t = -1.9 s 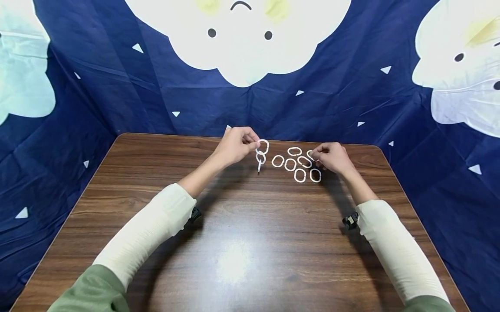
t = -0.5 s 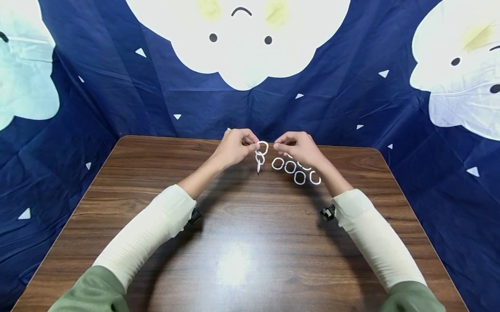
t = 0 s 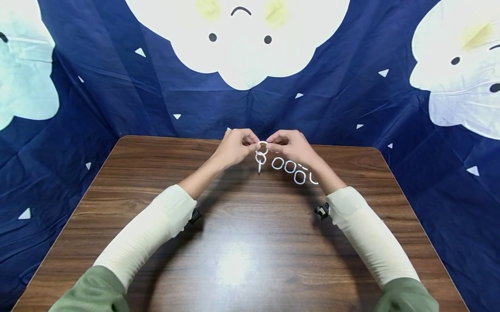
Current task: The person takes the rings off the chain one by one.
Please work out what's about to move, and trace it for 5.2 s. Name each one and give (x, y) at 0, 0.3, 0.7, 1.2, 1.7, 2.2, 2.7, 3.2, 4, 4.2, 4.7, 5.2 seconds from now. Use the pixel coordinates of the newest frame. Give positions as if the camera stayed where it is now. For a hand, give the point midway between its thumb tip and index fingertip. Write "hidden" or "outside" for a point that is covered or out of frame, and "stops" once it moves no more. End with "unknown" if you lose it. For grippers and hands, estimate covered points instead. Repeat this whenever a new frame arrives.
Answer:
white plastic ring: (262, 148) (262, 148) (262, 148) (263, 145) (263, 143) (262, 143) (261, 143) (261, 143) (265, 152) (265, 155) (264, 159) (264, 160)
left hand: (253, 144) (253, 144) (252, 145) (250, 149) (255, 156) (259, 156) (253, 155) (249, 150) (248, 144) stops
right hand: (260, 145) (258, 145) (258, 145) (259, 142) (259, 140) (258, 140) (257, 141) (257, 139) (259, 145) (259, 148) (257, 153) (256, 154)

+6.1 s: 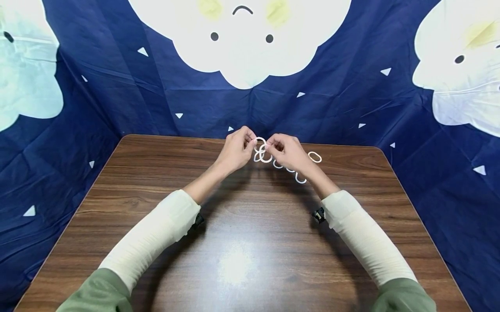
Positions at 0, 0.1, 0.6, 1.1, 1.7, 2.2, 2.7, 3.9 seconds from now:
white plastic ring: (266, 154) (266, 154) (266, 154) (267, 154) (266, 153) (268, 157) (268, 169) (269, 175)
right hand: (260, 147) (260, 147) (261, 147) (261, 148) (261, 147) (261, 152) (263, 164) (267, 172)

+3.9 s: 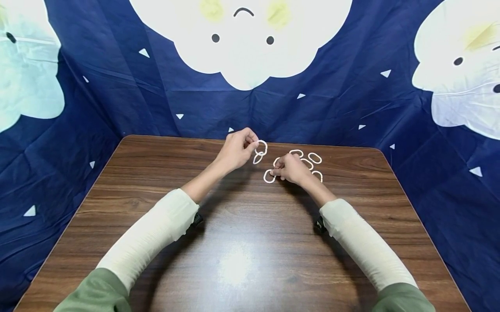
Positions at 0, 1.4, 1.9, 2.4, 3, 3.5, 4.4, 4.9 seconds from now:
white plastic ring: (261, 147) (263, 149) (263, 149) (264, 147) (266, 145) (266, 145) (268, 148) (269, 156)
left hand: (251, 142) (253, 144) (254, 144) (253, 144) (253, 149) (257, 155) (253, 151) (251, 149)
right hand: (267, 173) (256, 147) (257, 146) (258, 145) (259, 142) (260, 141) (261, 141) (260, 150)

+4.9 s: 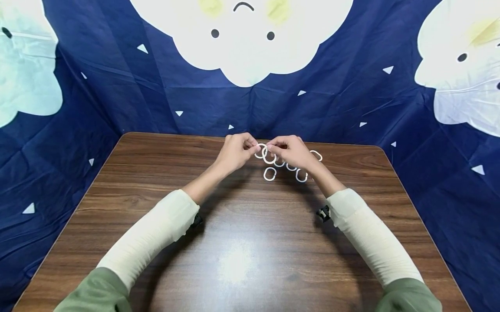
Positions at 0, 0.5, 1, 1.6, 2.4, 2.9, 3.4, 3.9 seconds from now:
white plastic ring: (270, 154) (268, 158) (267, 154) (267, 153) (273, 159) (284, 172) (284, 177) (285, 177)
white plastic ring: (260, 151) (261, 150) (261, 147) (260, 146) (255, 154) (246, 167) (245, 170) (245, 172)
left hand: (251, 147) (250, 146) (250, 144) (249, 142) (246, 150) (238, 163) (236, 167) (236, 167)
right hand: (260, 148) (260, 152) (261, 148) (260, 146) (266, 153) (279, 166) (280, 172) (281, 174)

